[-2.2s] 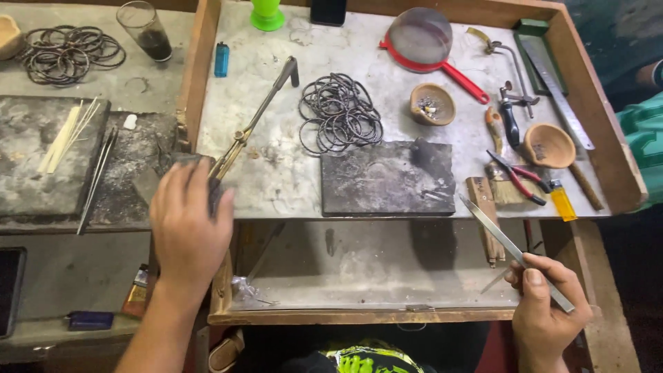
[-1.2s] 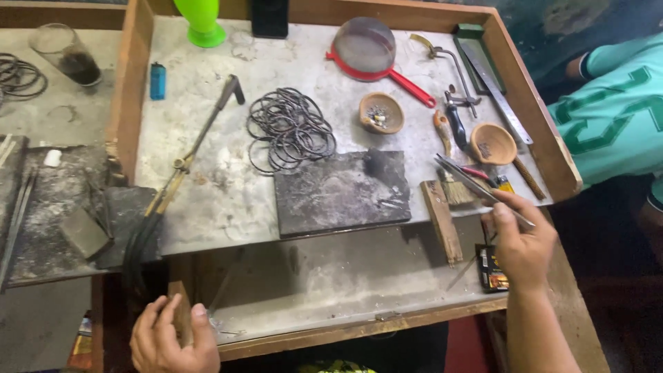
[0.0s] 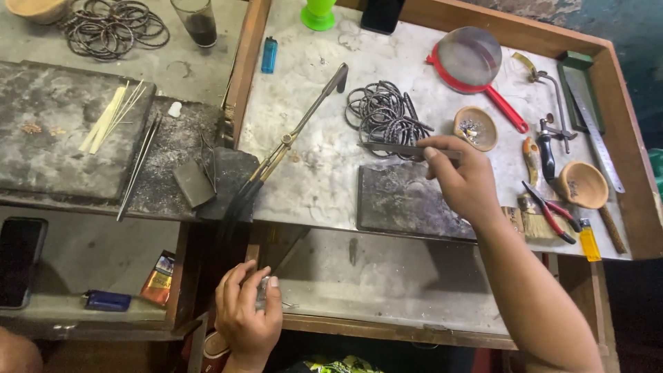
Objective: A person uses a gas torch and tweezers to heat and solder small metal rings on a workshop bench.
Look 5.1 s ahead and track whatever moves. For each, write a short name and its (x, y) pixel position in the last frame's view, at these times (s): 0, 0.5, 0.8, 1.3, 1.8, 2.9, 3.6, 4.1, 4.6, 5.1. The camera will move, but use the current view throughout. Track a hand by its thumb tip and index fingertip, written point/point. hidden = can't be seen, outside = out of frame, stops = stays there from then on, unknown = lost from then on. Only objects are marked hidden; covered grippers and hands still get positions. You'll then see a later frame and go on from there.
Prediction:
flat steel tweezers: (412, 150) (507, 169) (498, 179) (514, 168) (513, 174) stops
clay bowl with solder pieces: (583, 185) (583, 185) (583, 185) (583, 185) (583, 185) (576, 225) (456, 314) (528, 240) (601, 169) (587, 174)
left hand: (271, 279)/(268, 271) (269, 280)/(267, 273) (266, 293)/(261, 283) (264, 291)/(264, 281) (274, 282)/(267, 275) (333, 288)/(328, 281) (429, 332)/(413, 282) (375, 336)/(370, 311) (346, 296)/(343, 281) (327, 272)/(318, 252)
right hand: (433, 151)/(423, 146) (524, 200)/(519, 189) (506, 195)/(508, 185) (502, 177)/(513, 176) (484, 323)/(482, 314) (602, 222)/(602, 211) (476, 292)/(470, 274) (546, 235)/(547, 221) (608, 173)/(602, 172) (637, 195)/(640, 192)

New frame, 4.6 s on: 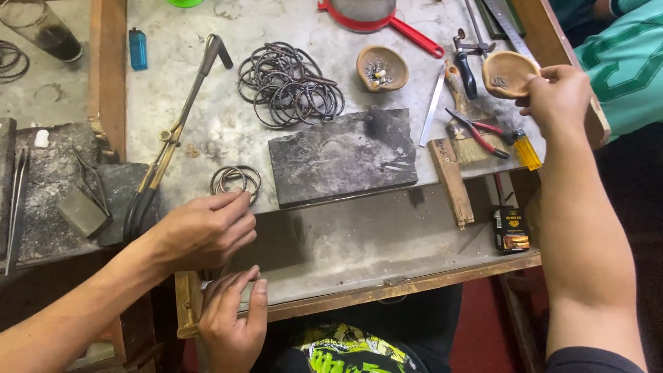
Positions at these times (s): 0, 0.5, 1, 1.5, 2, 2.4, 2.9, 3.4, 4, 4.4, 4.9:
clay bowl with solder pieces: (510, 76) (495, 84) stops
dark metal bangle: (236, 182) (236, 182) (236, 182) (235, 181) (200, 151) (215, 152) (232, 133) (199, 131) (251, 159) (251, 151) (273, 205)
dark metal bangle: hidden hidden hidden hidden (169, 158) (180, 156) (202, 133) (194, 141) (230, 164) (223, 161) (223, 161)
coppery metal bangle: hidden hidden hidden hidden (187, 187) (196, 185) (209, 162) (214, 199) stops
left hand: (280, 283)/(274, 269) (252, 266)/(238, 248) (236, 232)/(224, 215) (237, 200)/(238, 192) (211, 177)/(207, 167) (217, 177)/(215, 165) (220, 158)/(218, 144) (216, 152)/(211, 149) (245, 183)/(242, 169) (235, 174)/(238, 175) (269, 222)/(275, 213)
right hand: (527, 78)/(522, 79) (556, 93)/(559, 89) (495, 201)/(491, 192) (431, 239)/(425, 232) (419, 242)/(412, 234) (410, 244)/(404, 236) (407, 246)/(401, 237) (404, 248)/(398, 240) (406, 251)/(399, 242) (408, 251)/(400, 242) (386, 254)/(386, 237)

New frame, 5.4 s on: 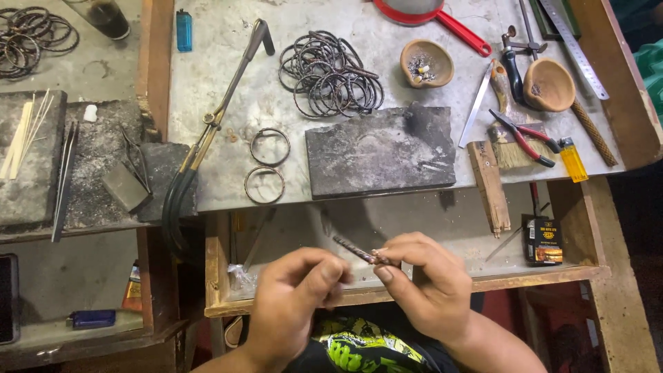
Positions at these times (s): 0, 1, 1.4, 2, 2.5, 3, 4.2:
dark metal bangle: (357, 253) (377, 262) (380, 263) (383, 264) (376, 265) (368, 255) (370, 262)
left hand: (335, 264)/(347, 263) (366, 254)/(381, 233) (371, 255)/(385, 235) (374, 257)/(388, 234) (363, 257)/(368, 238) (354, 260)/(355, 244) (346, 255)/(350, 238)
right hand: (379, 271)/(381, 257) (372, 298)/(379, 287) (371, 298)/(377, 286) (371, 300)/(376, 284) (391, 296)/(391, 283) (394, 285)/(389, 271) (394, 298)/(386, 268)

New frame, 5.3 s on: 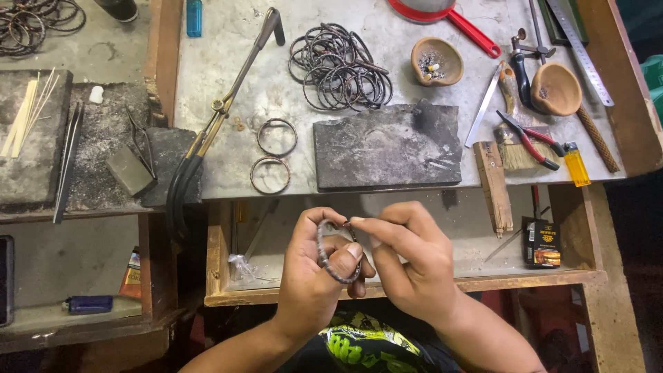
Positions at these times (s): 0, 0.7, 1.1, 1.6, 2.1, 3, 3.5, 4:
dark metal bangle: (340, 251) (344, 250) (378, 241) (387, 167) stops
long steel tweezers: (68, 162) (68, 162) (68, 162) (68, 162) (68, 162) hidden hidden (48, 172)
left hand: (355, 247)/(343, 227) (359, 244)/(347, 226) (377, 228)/(385, 211) (324, 248)/(322, 225) (229, 192)/(214, 185) (257, 234)/(258, 230) (201, 283)/(206, 278) (67, 216)/(40, 220)
right hand: (380, 234)/(364, 218) (380, 241)/(368, 225) (391, 224)/(390, 220) (407, 158)/(415, 157) (435, 248)/(431, 244) (557, 212)/(548, 211) (472, 272)/(469, 264) (414, 267)/(413, 259)

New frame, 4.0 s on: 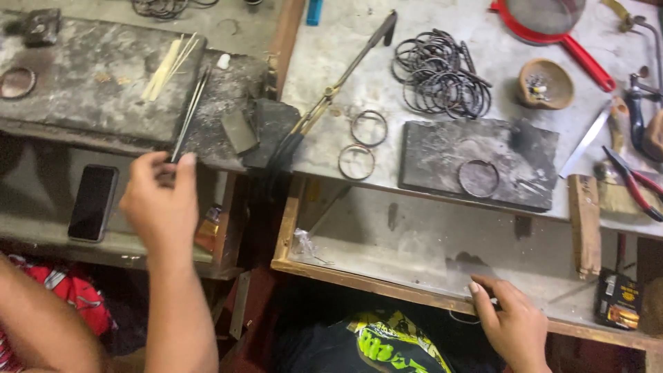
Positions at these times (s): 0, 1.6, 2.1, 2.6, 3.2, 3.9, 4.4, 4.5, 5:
brass gas torch: (330, 93) (330, 93) (330, 93) (330, 93) (330, 93) (323, 161) (324, 208) (325, 205) (272, 210)
long steel tweezers: (190, 116) (505, 273) (503, 271) (577, 279) (610, 175) stops
yellow lighter: outside outside outside outside outside (542, 181) (422, 143) (417, 146) (560, 165)
right hand: (475, 289)/(474, 281) (489, 286)/(480, 281) (487, 282)/(477, 277) (555, 296)/(543, 282) outside (527, 214)/(519, 181) (427, 129)/(415, 146) (424, 133)/(414, 151) outside

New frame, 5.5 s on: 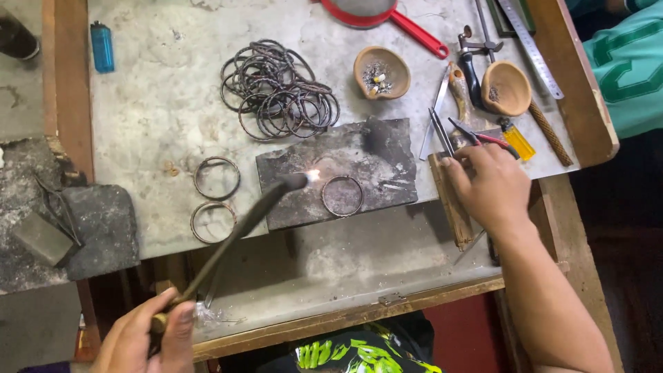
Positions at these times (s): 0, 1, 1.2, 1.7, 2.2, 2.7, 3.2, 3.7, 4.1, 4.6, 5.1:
brass gas torch: (181, 300) (210, 286) (206, 290) (213, 288) (220, 286) (199, 295) (201, 288) (206, 287) (202, 293) (194, 294) (191, 302)
dark metal bangle: (342, 196) (342, 196) (342, 196) (337, 184) (337, 184) (341, 192) (344, 194) (345, 195) (336, 174) stops
long steel tweezers: (446, 145) (457, 189) (421, 189) (426, 204) (433, 203) (405, 176) (417, 177) (408, 198) (409, 214) (438, 200) (403, 161)
left hand: (189, 302)/(173, 289) (215, 289)/(201, 281) (212, 294)/(196, 284) (218, 291)/(206, 282) (223, 290)/(211, 281) (202, 301)/(189, 288) (206, 291)/(193, 283) (209, 291)/(196, 281) (202, 297)/(193, 285) (198, 301)/(184, 288) (192, 307)/(178, 296)
right hand: (447, 160)/(460, 158) (437, 191)/(439, 177) (406, 193)/(408, 180) (412, 199)/(411, 191) (425, 203)/(429, 195) (395, 180)/(394, 170) (418, 174)/(420, 169) (409, 196)/(412, 192) (406, 206)/(404, 198) (427, 199)/(426, 195) (393, 155)/(391, 150)

